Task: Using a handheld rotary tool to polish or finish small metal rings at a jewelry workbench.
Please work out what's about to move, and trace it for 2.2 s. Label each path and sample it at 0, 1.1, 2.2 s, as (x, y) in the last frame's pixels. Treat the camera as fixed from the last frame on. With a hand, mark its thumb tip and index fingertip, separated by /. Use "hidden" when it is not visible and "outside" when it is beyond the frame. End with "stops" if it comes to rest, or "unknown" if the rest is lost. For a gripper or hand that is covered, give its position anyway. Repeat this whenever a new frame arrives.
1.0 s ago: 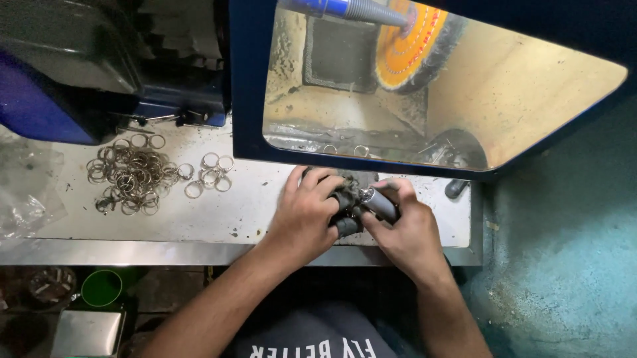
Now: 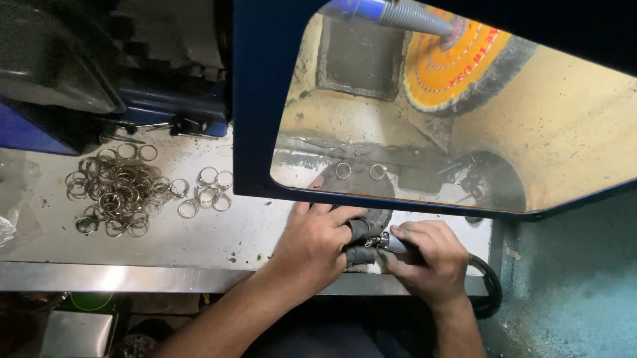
gray handheld rotary tool: (400, 245) (402, 246) (439, 244)
small metal ring: (371, 242) (372, 243) (363, 227)
right hand: (381, 250)/(396, 230) (384, 256)/(395, 231) (424, 240)/(444, 229)

